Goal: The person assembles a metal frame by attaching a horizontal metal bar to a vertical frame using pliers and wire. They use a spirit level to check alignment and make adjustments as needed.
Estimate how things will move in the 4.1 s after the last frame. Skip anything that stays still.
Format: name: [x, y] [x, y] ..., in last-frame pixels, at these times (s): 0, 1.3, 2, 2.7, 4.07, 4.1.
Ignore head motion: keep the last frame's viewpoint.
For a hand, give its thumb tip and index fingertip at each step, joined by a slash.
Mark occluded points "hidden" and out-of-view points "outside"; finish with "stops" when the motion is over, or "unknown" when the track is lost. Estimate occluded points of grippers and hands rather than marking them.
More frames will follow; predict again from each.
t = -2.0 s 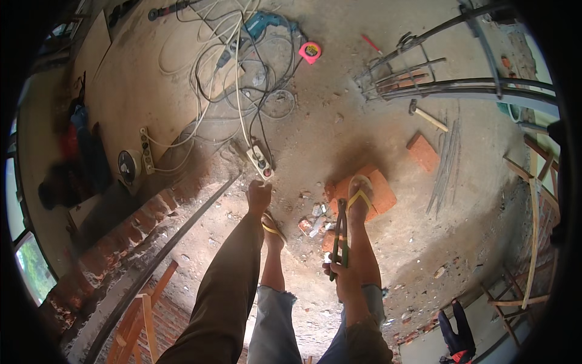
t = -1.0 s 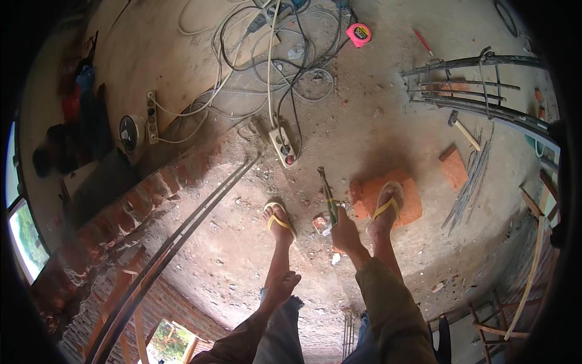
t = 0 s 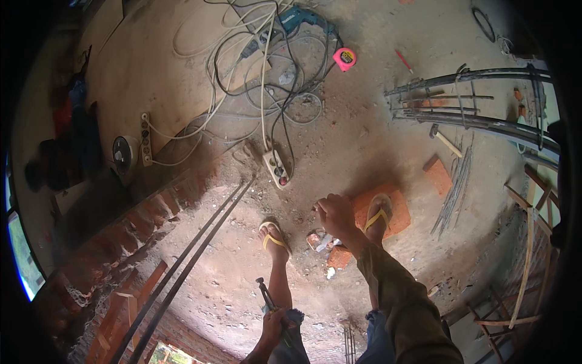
left hand: [281, 309]/[285, 317] outside unknown

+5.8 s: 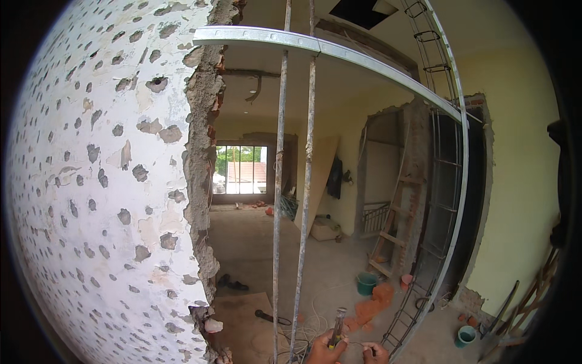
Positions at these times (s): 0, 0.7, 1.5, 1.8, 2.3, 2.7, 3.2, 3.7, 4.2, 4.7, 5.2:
green-handled pliers: [335, 339] [238, 173] [255, 71] [252, 62] [256, 63] [259, 83] [256, 86] [259, 79] [268, 68] stops
thin tie wire: [356, 344] [389, 91] [339, 7] [318, 18] [300, 25] [280, 54] [277, 66] [287, 48] [355, 50] [300, 39] [298, 40]
left hand: [342, 336]/[340, 338] [259, 165]/[264, 167] [267, 65]/[268, 67] [262, 48]/[264, 53] [271, 57]/[272, 59] [267, 68]/[275, 69] [261, 62]/[276, 63] [273, 60]/[275, 64] [282, 49]/[283, 46] [288, 46]/[285, 48] [286, 46]/[286, 48]
right hand: [365, 348]/[362, 345] [416, 109]/[413, 104] [369, 9]/[365, 10] [343, 12]/[341, 15] [320, 27]/[318, 31] [302, 45]/[303, 31] [280, 66]/[278, 58] [288, 38]/[298, 33] [292, 38]/[302, 29] [312, 53]/[314, 47] [304, 53]/[308, 50]

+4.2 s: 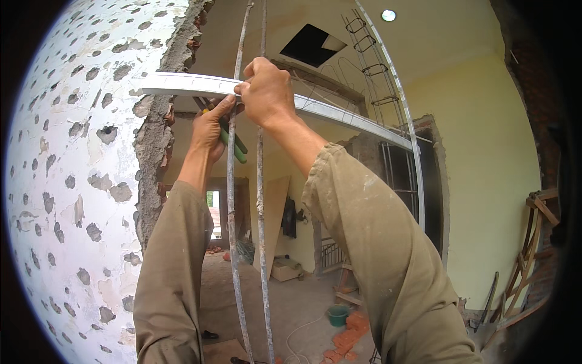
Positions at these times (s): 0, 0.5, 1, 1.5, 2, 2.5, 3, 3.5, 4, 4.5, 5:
green-handled pliers: [216, 118] [215, 115] [219, 115] [205, 112] [184, 128] [198, 153] [204, 142] [213, 134] [202, 123] [207, 100] [190, 224]
thin tie wire: [305, 96] [245, 88] [239, 91] [243, 93] [302, 120] [245, 143] [241, 146] [228, 112] [229, 103] [246, 130] [208, 148]
left hand: [231, 97]/[233, 94] [237, 94]/[234, 96] [236, 94]/[235, 96] [228, 102]/[228, 102] [197, 107]/[203, 103] [218, 134]/[217, 138] [230, 127]/[230, 132] [225, 124]/[221, 132] [211, 113]/[210, 121] [223, 95]/[222, 106] [190, 188]/[209, 201]
right hand: [241, 86]/[252, 76] [261, 101]/[263, 95] [253, 103]/[257, 99] [235, 108]/[237, 75] [233, 98]/[234, 96] [243, 98]/[237, 102] [245, 93]/[241, 101] [247, 90]/[250, 95] [249, 94]/[251, 94] [236, 101]/[244, 104] [246, 219]/[235, 230]

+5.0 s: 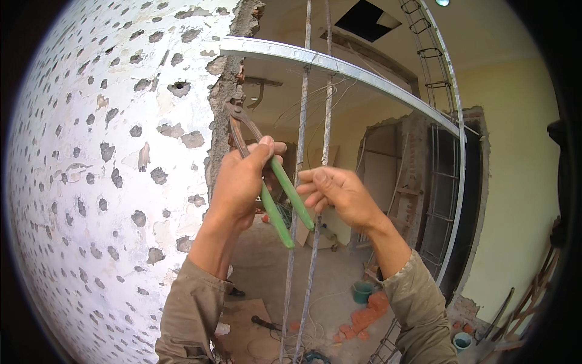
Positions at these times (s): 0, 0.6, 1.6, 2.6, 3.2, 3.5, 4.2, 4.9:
green-handled pliers: [263, 169] [346, 146] [319, 108] [327, 112] [332, 108] [330, 105] [334, 103] [329, 111]
thin tie wire: [307, 96] [307, 96] [306, 67] [332, 136] [355, 146] [341, 131] [351, 132] [363, 134]
left hand: [269, 136]/[281, 151] [262, 98]/[264, 110] [293, 76]/[301, 76] [327, 91]/[335, 96] [333, 85]/[332, 98] [335, 78]/[321, 99] [334, 79]/[335, 88] [332, 85]/[335, 90]
right hand: [316, 169]/[300, 180] [347, 171]/[338, 161] [325, 123]/[312, 110] [354, 164]/[335, 134] [348, 142]/[351, 141] [348, 125]/[332, 138] [344, 138]/[355, 130] [344, 120]/[355, 124]

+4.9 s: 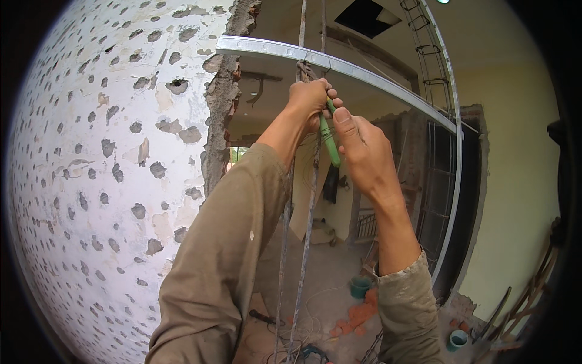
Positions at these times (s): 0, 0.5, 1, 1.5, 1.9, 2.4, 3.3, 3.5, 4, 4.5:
green-handled pliers: [321, 107] [326, 108] [326, 111] [329, 108] [320, 109] [320, 106] [324, 145] [327, 245] outside outside
thin tie wire: [346, 129] [347, 128] [356, 149] [344, 162] [335, 172] [333, 192] [328, 226] [342, 329] hidden hidden
left hand: [325, 82]/[329, 86] [326, 83]/[331, 87] [325, 83]/[330, 88] [328, 80]/[330, 91] [322, 76]/[330, 85] [327, 77]/[326, 93] [314, 93]/[328, 110] [317, 196]/[334, 195] [329, 361]/outside outside
right hand: [333, 116]/[347, 120] [324, 147]/[343, 123] [353, 144]/[351, 153] [332, 140]/[348, 131] [330, 124]/[311, 139] [321, 131]/[330, 126] [331, 165]/[311, 158] [334, 278]/[309, 267] outside outside

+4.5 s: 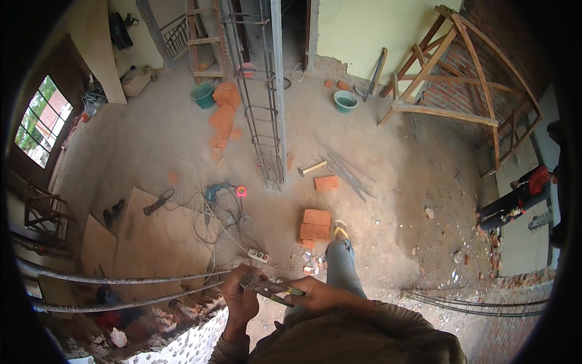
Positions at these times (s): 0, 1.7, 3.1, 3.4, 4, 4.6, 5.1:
green-handled pliers: [271, 289] [393, 176] [358, 235] [356, 209] [372, 188] [367, 131] [365, 62]
thin tie wire: hidden hidden [386, 270] [362, 240] [348, 192] [335, 155] [340, 91]
left hand: [250, 277]/[256, 276] [367, 206]/[363, 206] [386, 263]/[381, 263] [366, 229]/[360, 230] [360, 200]/[356, 199] [343, 154]/[341, 154] [341, 89]/[342, 90]
right hand: [285, 301]/[276, 295] [398, 189]/[389, 182] [378, 230]/[364, 233] [374, 206]/[362, 207] [390, 197]/[381, 197] [365, 133]/[362, 137] [364, 68]/[360, 66]

